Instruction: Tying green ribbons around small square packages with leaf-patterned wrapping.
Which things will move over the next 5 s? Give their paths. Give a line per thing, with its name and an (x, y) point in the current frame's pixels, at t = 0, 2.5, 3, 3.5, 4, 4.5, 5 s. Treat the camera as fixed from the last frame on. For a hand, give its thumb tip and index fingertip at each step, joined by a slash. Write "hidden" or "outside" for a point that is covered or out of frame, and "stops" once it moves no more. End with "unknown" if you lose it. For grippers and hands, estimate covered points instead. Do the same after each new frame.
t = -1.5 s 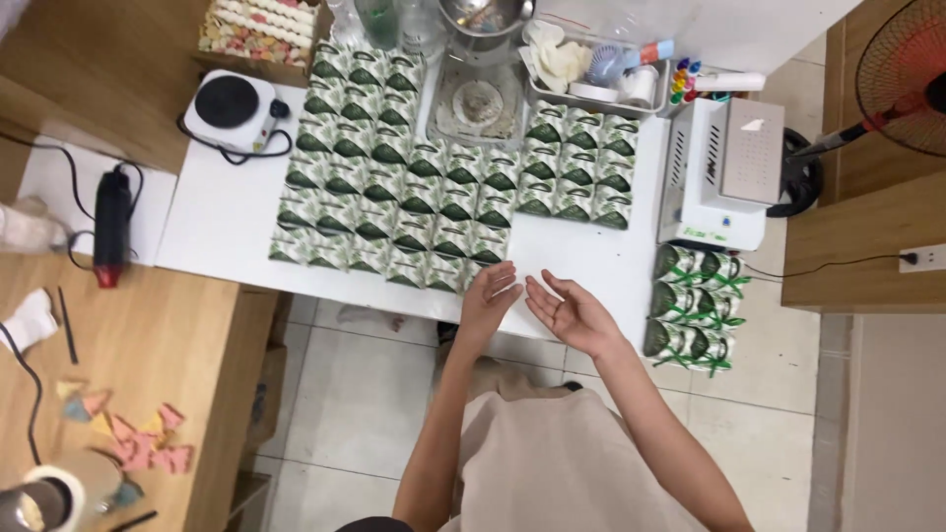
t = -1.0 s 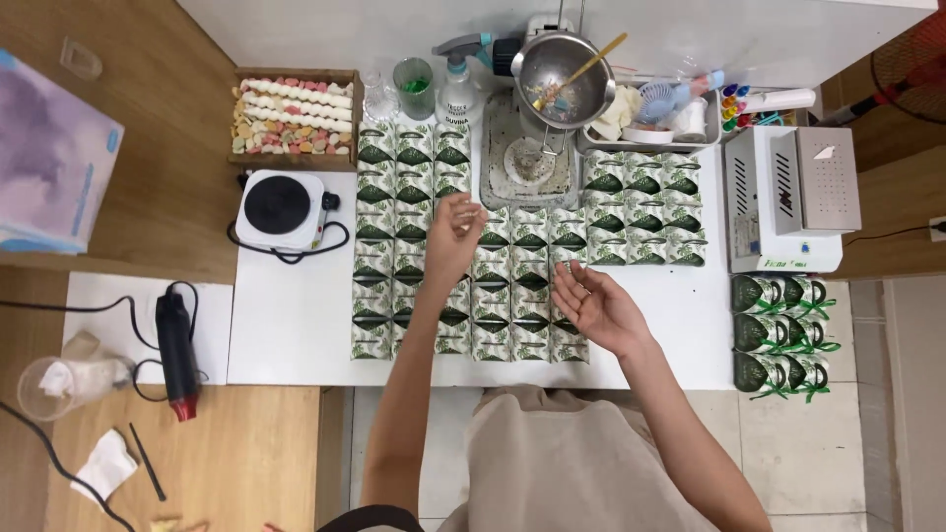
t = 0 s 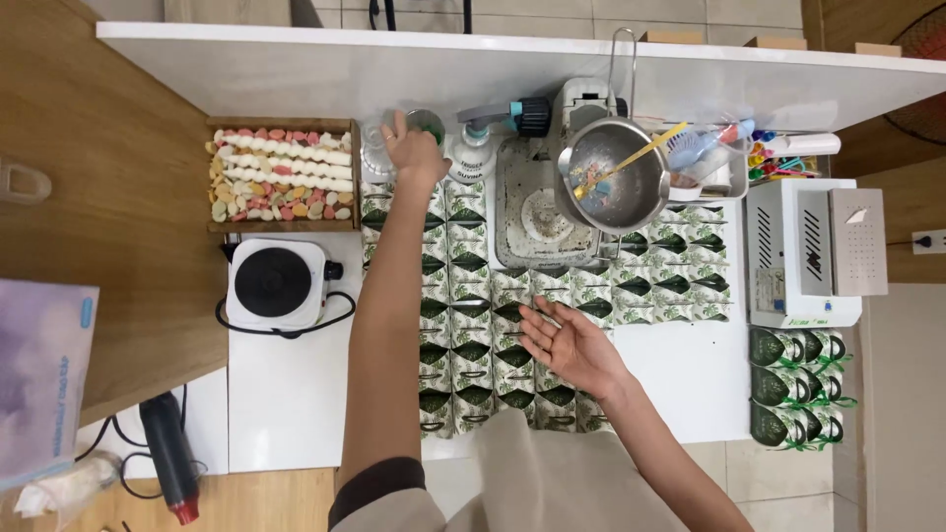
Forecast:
leaf-patterned square package: (711, 306) (711, 306) (711, 306) (723, 289) (735, 273) (734, 303) (708, 341)
green ribbon: hidden hidden (687, 260) (871, 336) (856, 333) (824, 347) (706, 334)
right hand: (559, 308)/(538, 305) (564, 313)/(548, 310) (734, 311)/(706, 298) (897, 312)/(866, 299) (860, 335)/(851, 331) (829, 345)/(817, 340) (706, 333)/(698, 335)

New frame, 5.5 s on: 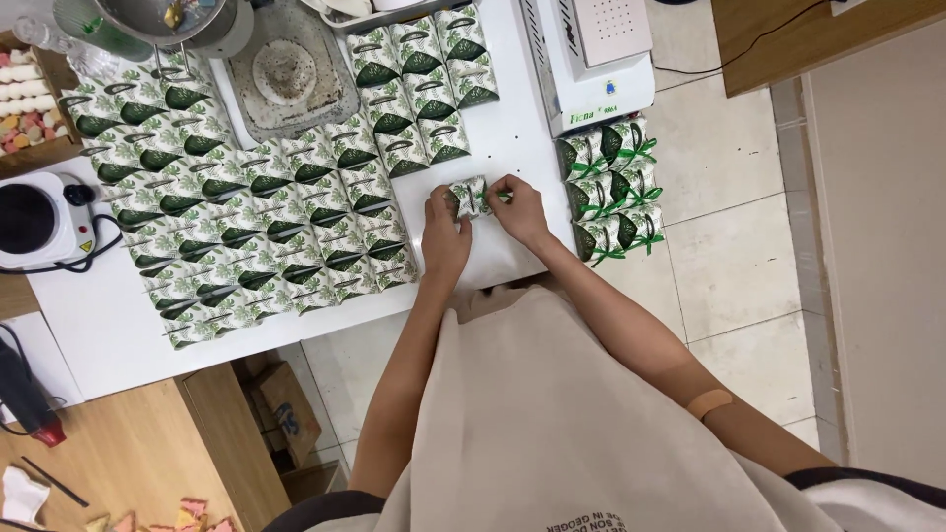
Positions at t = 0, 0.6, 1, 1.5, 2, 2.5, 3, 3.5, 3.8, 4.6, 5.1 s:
green ribbon: (498, 197) (480, 202) (472, 203) (481, 205) (479, 198) (475, 206) (479, 207) (482, 214) (469, 207) (487, 221) (487, 214)
left hand: (465, 215)/(449, 187) (468, 212)/(462, 201) (448, 210)/(444, 209) (471, 237)/(463, 235) (472, 218)/(466, 208) (482, 212)/(478, 197) (481, 217)/(480, 207) (474, 217)/(470, 215) (464, 227)/(461, 227) (471, 250)/(472, 248) (467, 261)/(469, 258)
right hand: (490, 194)/(492, 193) (477, 200)/(477, 194) (488, 203)/(489, 193) (502, 216)/(497, 208) (503, 201)/(499, 179) (484, 206)/(495, 172) (488, 200)/(485, 200) (493, 220)/(495, 222) (482, 201)/(474, 192) (499, 205)/(497, 211) (509, 183)/(509, 188)

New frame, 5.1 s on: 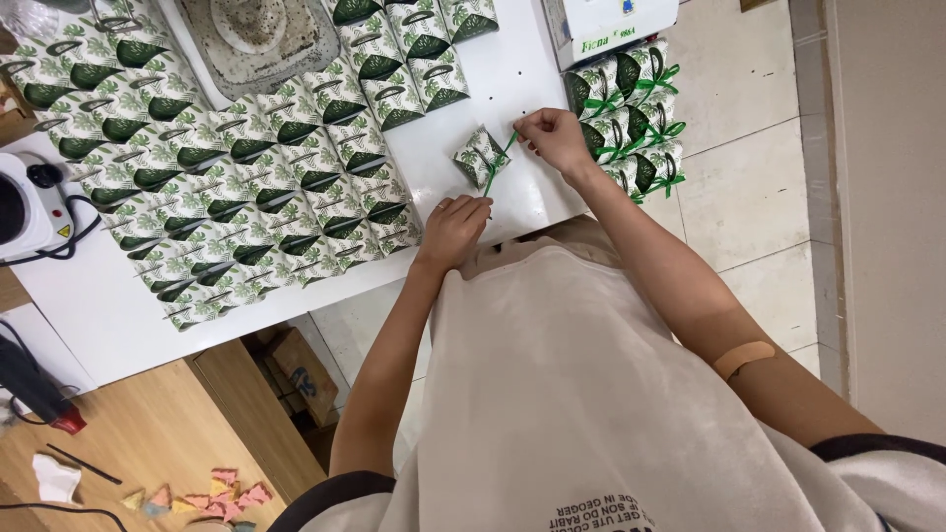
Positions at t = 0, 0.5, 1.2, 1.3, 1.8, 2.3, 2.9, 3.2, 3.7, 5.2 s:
leaf-patterned square package: (480, 157) (480, 157) (480, 157) (480, 157) (502, 116) outside outside outside outside outside
green ribbon: (497, 164) (496, 163) (497, 149) (491, 154) (498, 121) outside outside outside outside outside
left hand: (481, 218)/(482, 215) (471, 212)/(476, 207) (477, 208)/(469, 188) (479, 204)/(459, 174) (511, 173)/(475, 115) outside outside outside outside outside
right hand: (519, 126)/(519, 132) (522, 128)/(523, 133) (522, 122)/(526, 116) (515, 123)/(515, 115) (515, 124)/(510, 109) outside outside outside outside outside

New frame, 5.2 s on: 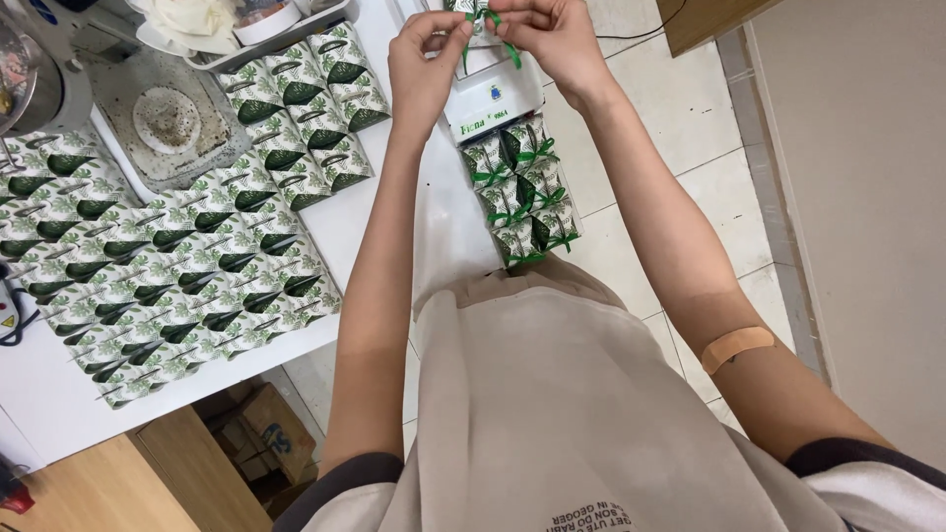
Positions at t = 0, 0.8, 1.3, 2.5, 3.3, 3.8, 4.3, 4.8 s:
green ribbon: (482, 21) (479, 22) (468, 25) (466, 43) (467, 43) (470, 44) (476, 34) (459, 38)
left hand: (467, 26)/(464, 19) (474, 27)/(472, 12) (462, 32)/(459, 15) (469, 43)/(462, 21) (462, 45)/(463, 30) (466, 54)/(462, 40) (464, 34)/(459, 26) (467, 30)/(454, 24)
right hand: (500, 24)/(495, 8) (491, 14)/(494, 9) (470, 12)/(467, 5) (467, 27)/(462, 22) (466, 15)/(459, 14) (464, 25)/(465, 22) (467, 11)/(474, 15) (470, 12)/(477, 14)

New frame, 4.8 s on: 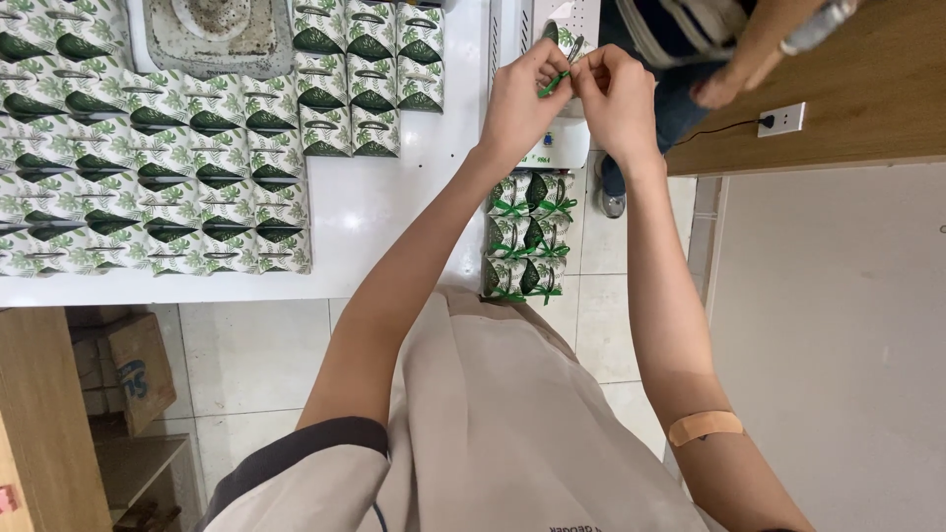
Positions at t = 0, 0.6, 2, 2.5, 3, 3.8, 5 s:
leaf-patterned square package: (562, 47) (575, 55) (559, 111) (558, 105) (559, 100) (558, 101) (568, 85)
green ribbon: (559, 81) (574, 78) (554, 82) (555, 74) (558, 68) (562, 70) (585, 98)
left hand: (569, 78)/(561, 68) (566, 74)/(565, 68) (544, 78)/(544, 70) (543, 80)/(544, 67) (541, 84)/(543, 73) (562, 110)/(523, 58) (566, 104)/(525, 25)
right hand: (579, 66)/(582, 70) (584, 79)/(587, 77) (568, 72)/(560, 63) (567, 63)/(567, 63) (578, 52)/(577, 53) (596, 54)/(615, 31) (629, 66)/(627, 60)

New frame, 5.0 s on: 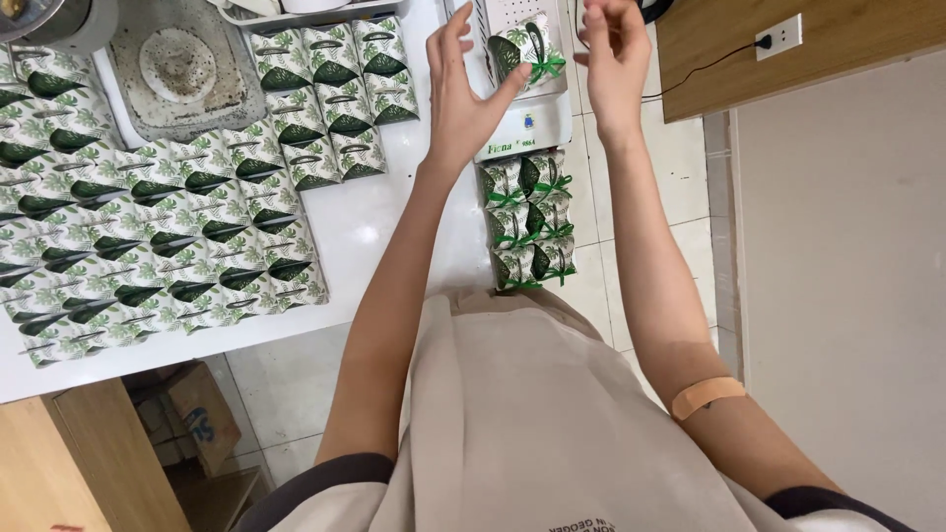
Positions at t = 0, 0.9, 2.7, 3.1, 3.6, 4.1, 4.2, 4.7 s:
left hand: (527, 76)/(466, 6) (541, 63)/(518, 23) (540, 49)/(526, 38) (546, 65)/(524, 40) (543, 69)/(521, 36) (537, 61)/(516, 28) (537, 60)/(518, 31) (532, 69)/(520, 59)
right hand: (584, 19)/(582, 13) (554, 77)/(560, 66) (548, 74)/(539, 89) (539, 80)/(532, 91) (540, 87)/(538, 88) (567, 58)/(564, 46) (562, 61)/(561, 50) (563, 69)/(567, 61)

